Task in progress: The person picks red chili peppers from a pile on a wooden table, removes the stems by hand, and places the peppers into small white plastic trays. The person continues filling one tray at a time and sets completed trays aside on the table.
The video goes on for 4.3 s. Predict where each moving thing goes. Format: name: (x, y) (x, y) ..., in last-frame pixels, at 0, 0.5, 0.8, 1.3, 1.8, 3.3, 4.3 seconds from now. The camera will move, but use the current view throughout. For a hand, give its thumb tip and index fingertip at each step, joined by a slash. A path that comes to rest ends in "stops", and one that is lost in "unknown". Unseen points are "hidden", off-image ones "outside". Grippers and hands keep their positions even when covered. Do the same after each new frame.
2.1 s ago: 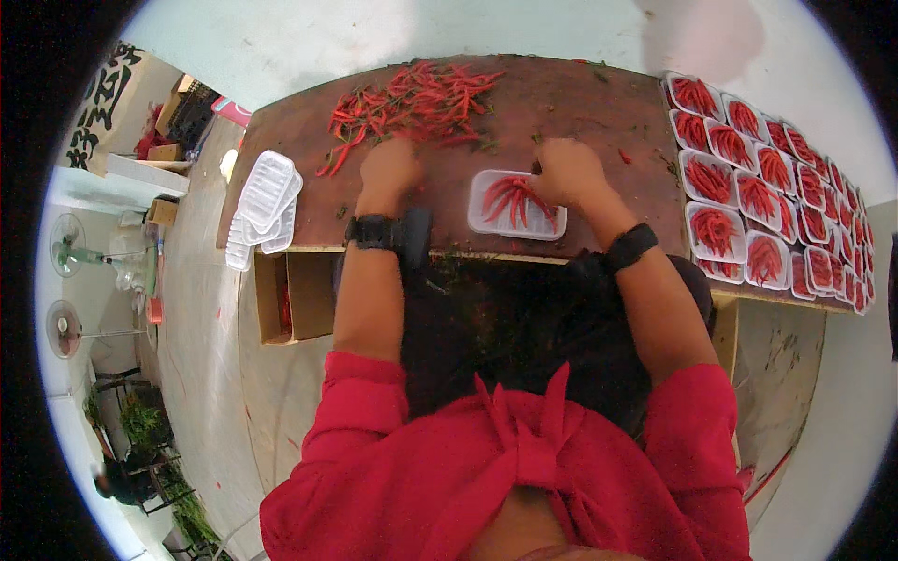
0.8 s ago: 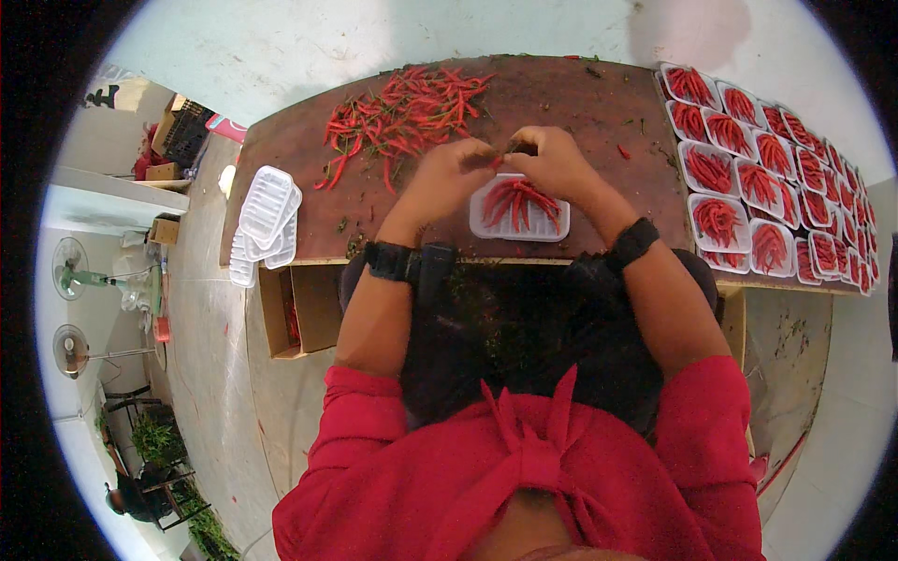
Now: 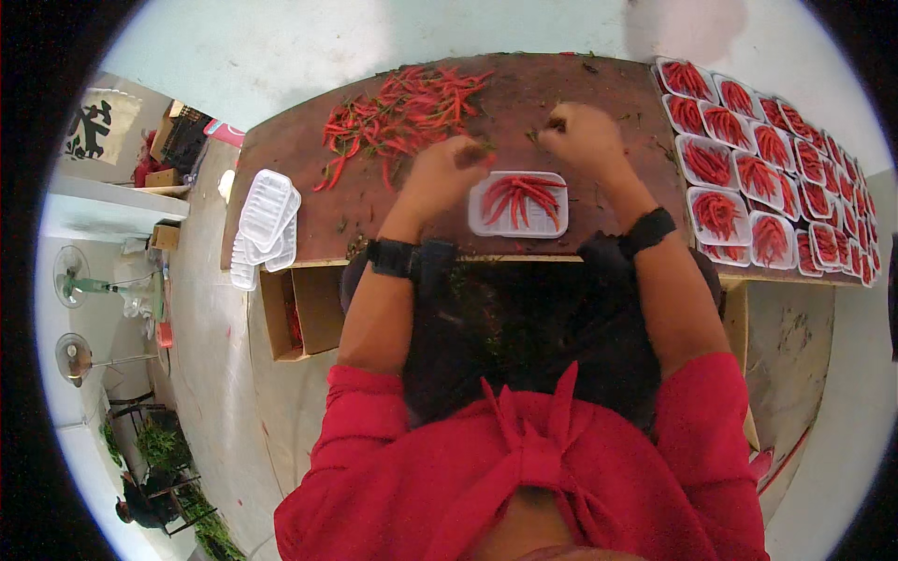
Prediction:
small bunch of red chili peppers: (481, 154) (500, 181) (505, 182) (509, 183) (511, 183) hidden hidden
small bunch of red chili peppers: hidden hidden hidden hidden hidden (451, 129) (492, 157)
left hand: (483, 170)/(480, 153) (492, 185)/(487, 172) (494, 188)/(490, 177) (502, 193)/(494, 182) (504, 192)/(497, 181) (456, 157)/(453, 149) (483, 158)/(495, 161)
right hand: (546, 131)/(553, 125) (532, 185)/(534, 177) (535, 184)/(535, 177) (535, 184)/(536, 177) (532, 187)/(536, 177) (532, 155)/(543, 149) (507, 143)/(510, 139)

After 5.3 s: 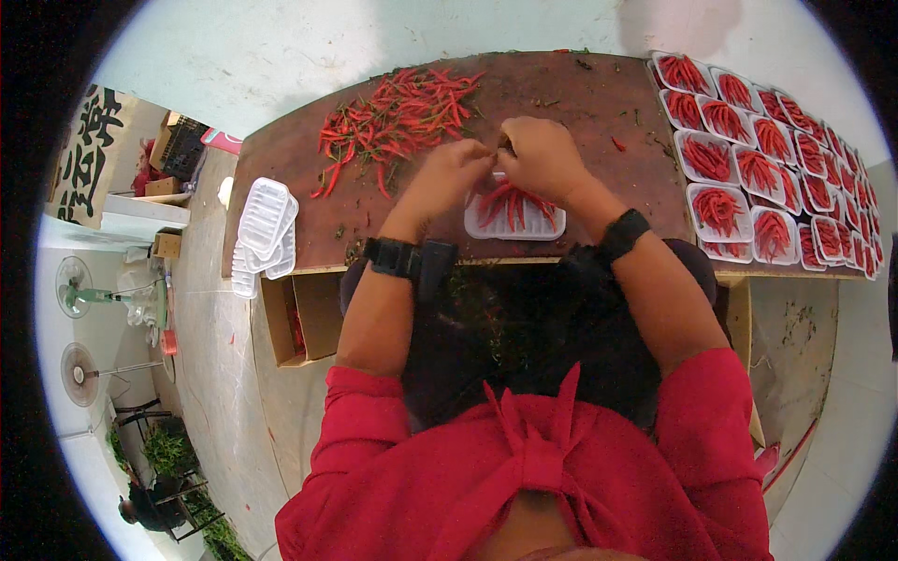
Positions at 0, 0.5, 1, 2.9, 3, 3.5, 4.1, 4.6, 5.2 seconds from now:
small bunch of red chili peppers: (492, 163) (478, 159) (494, 153) (519, 180) (519, 181) (516, 182) hidden hidden hidden
small bunch of red chili peppers: hidden hidden hidden hidden hidden hidden (378, 150) (388, 155) (425, 153)
left hand: (490, 163)/(494, 165) (476, 144)/(479, 142) (484, 143)/(487, 141) (500, 181)/(501, 175) (499, 181)/(500, 176) (495, 180)/(494, 174) (381, 154)/(376, 150) (385, 168)/(373, 162) (427, 158)/(426, 144)
right hand: (504, 151)/(510, 146) (512, 140)/(517, 125) (503, 165)/(507, 154) (542, 196)/(550, 191) (536, 198)/(550, 191) (538, 199)/(548, 191) (549, 163)/(563, 160) (540, 161)/(556, 156) (524, 159)/(531, 148)

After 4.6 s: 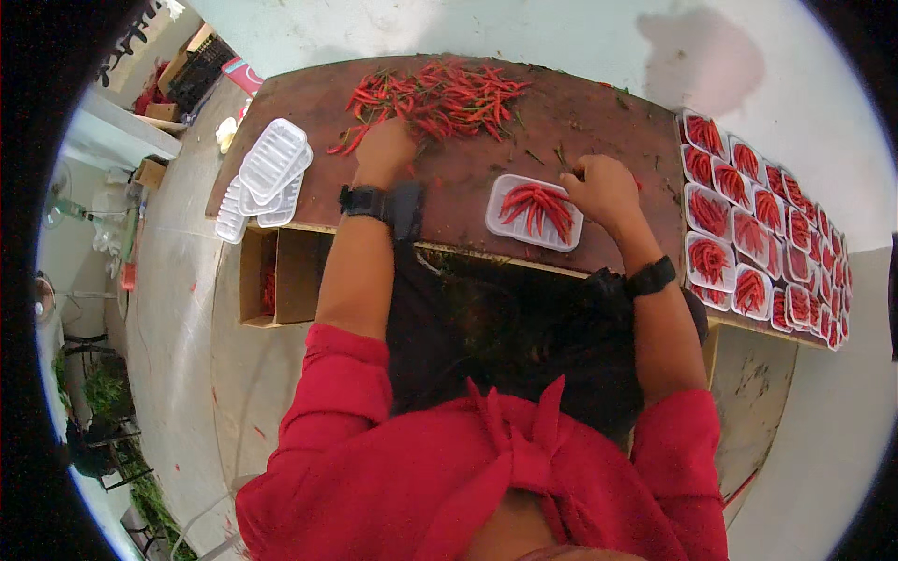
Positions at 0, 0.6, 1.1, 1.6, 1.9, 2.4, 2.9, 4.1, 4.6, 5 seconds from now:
small bunch of red chili peppers: (417, 132) (461, 140) (517, 166) (520, 171) (524, 173) (523, 167) (526, 169) (523, 164) (512, 163) (508, 163)
left hand: (411, 144)/(399, 135) (462, 145)/(463, 131) (510, 177)/(515, 165) (515, 183)/(514, 169) (516, 187)/(516, 171) (517, 179)/(521, 165) (522, 179)/(516, 166) (516, 175)/(517, 156) (507, 172)/(508, 149) (506, 173)/(506, 152)
right hand: (567, 178)/(580, 177) (554, 171)/(561, 164) (535, 169)/(540, 164) (535, 171)/(539, 164) (539, 173)/(539, 168) (557, 144)/(552, 154) (542, 170)/(544, 164) (546, 175)/(546, 169) (544, 208)/(540, 198) (526, 219)/(509, 215)

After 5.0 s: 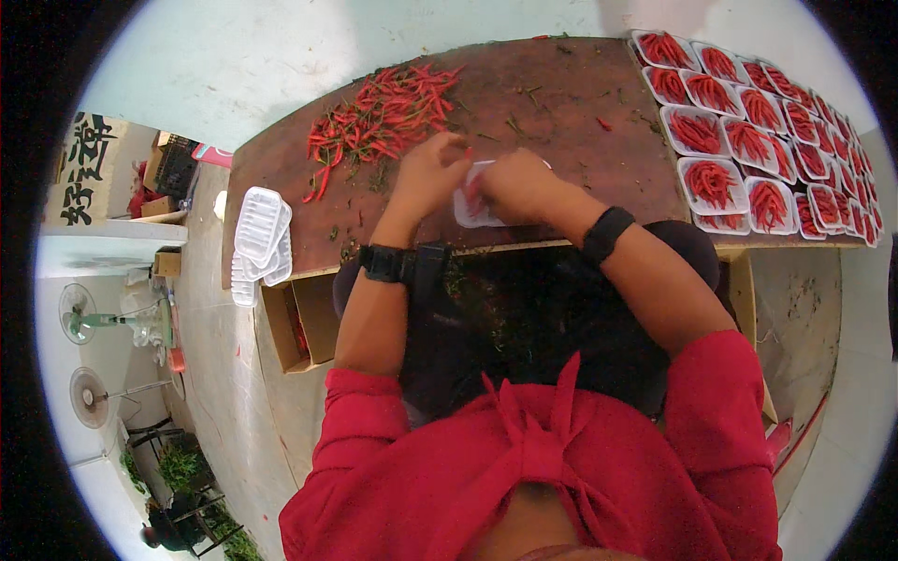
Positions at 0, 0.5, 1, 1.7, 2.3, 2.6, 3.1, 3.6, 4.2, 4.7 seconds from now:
small bunch of red chili peppers: (464, 153) (461, 152) (472, 165) (471, 165) (496, 173) (498, 176) (502, 180) stops
left hand: (465, 164)/(459, 143) (464, 162)/(456, 140) (477, 168)/(471, 144) (472, 163)/(472, 140) (489, 171)/(478, 151) (494, 170)/(478, 155) (487, 174)/(486, 168) stops
right hand: (503, 201)/(486, 203) (499, 211)/(488, 205) (529, 133)/(540, 127) (535, 131)/(542, 129) (514, 185)/(521, 176) (507, 207)/(504, 200) (525, 210)/(526, 204) (532, 210)/(530, 207) (536, 211)/(535, 205) (535, 207)/(535, 198)

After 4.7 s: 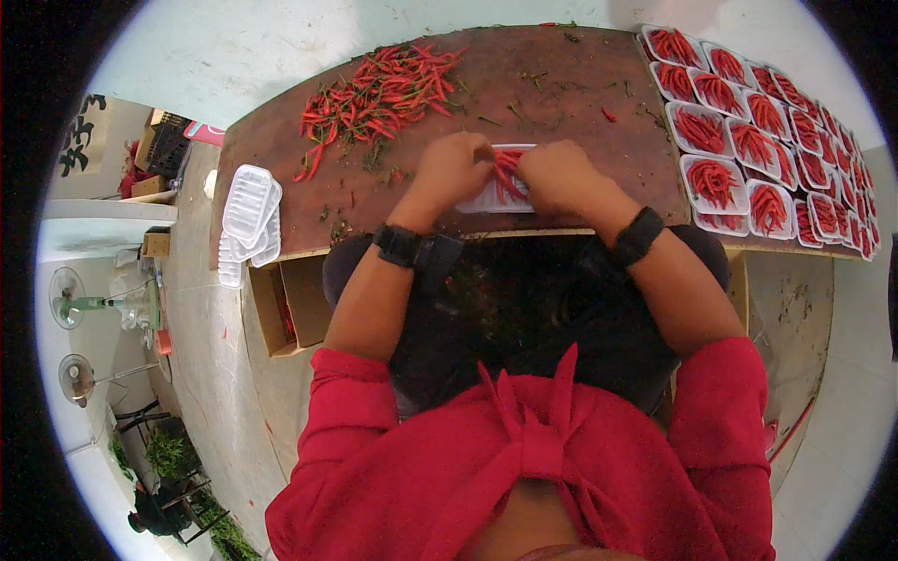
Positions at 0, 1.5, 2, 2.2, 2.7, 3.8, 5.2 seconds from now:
small bunch of red chili peppers: hidden hidden (392, 123) (389, 126) (396, 121) (472, 123) (481, 129)
left hand: (487, 163)/(486, 157) (392, 131)/(387, 121) (389, 133)/(385, 133) (382, 136)/(381, 137) (401, 137)/(392, 120) (455, 120)/(452, 121) (471, 140)/(473, 131)
right hand: (533, 194)/(534, 185) (541, 146)/(549, 141) (541, 151)/(553, 141) (540, 149)/(552, 141) (536, 152)/(547, 141) (490, 122)/(496, 115) (486, 129)/(489, 119)

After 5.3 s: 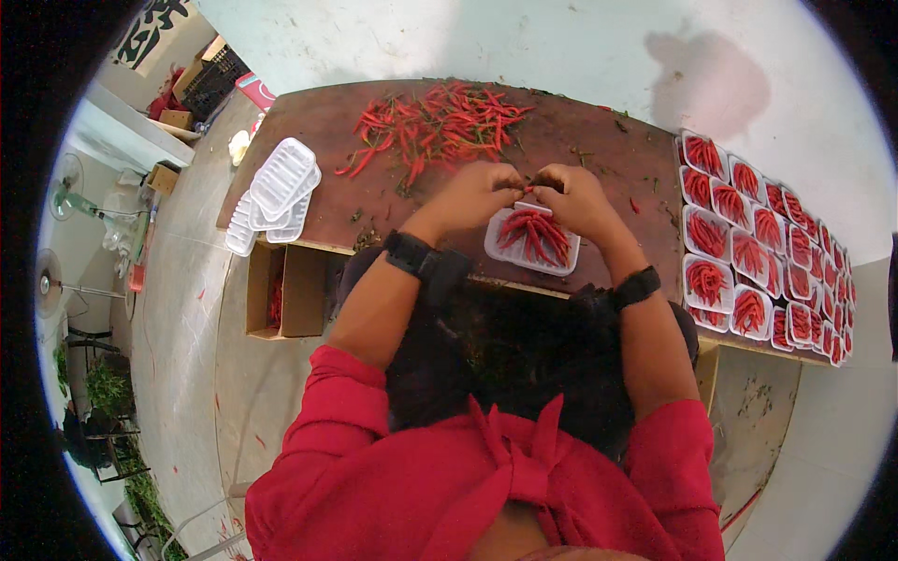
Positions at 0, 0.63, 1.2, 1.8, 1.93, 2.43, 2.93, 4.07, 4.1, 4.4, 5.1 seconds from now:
small bunch of red chili peppers: (528, 188) (528, 181) (529, 186) (526, 187) (526, 187) (527, 191) (540, 200) (524, 219) stops
left hand: (517, 197)/(520, 190) (507, 182)/(508, 179) (527, 192)/(531, 180) (526, 189)/(523, 179) (528, 190)/(525, 179) (525, 194)/(529, 187) (529, 203)/(532, 188) (522, 219)/(521, 201) stops
right hand: (530, 191)/(532, 184) (537, 183)/(536, 187) (536, 185)/(530, 173) (533, 204)/(537, 200) (532, 205)/(535, 201) (532, 210)/(530, 217) (533, 219)/(534, 224) (545, 202)/(552, 200) stops

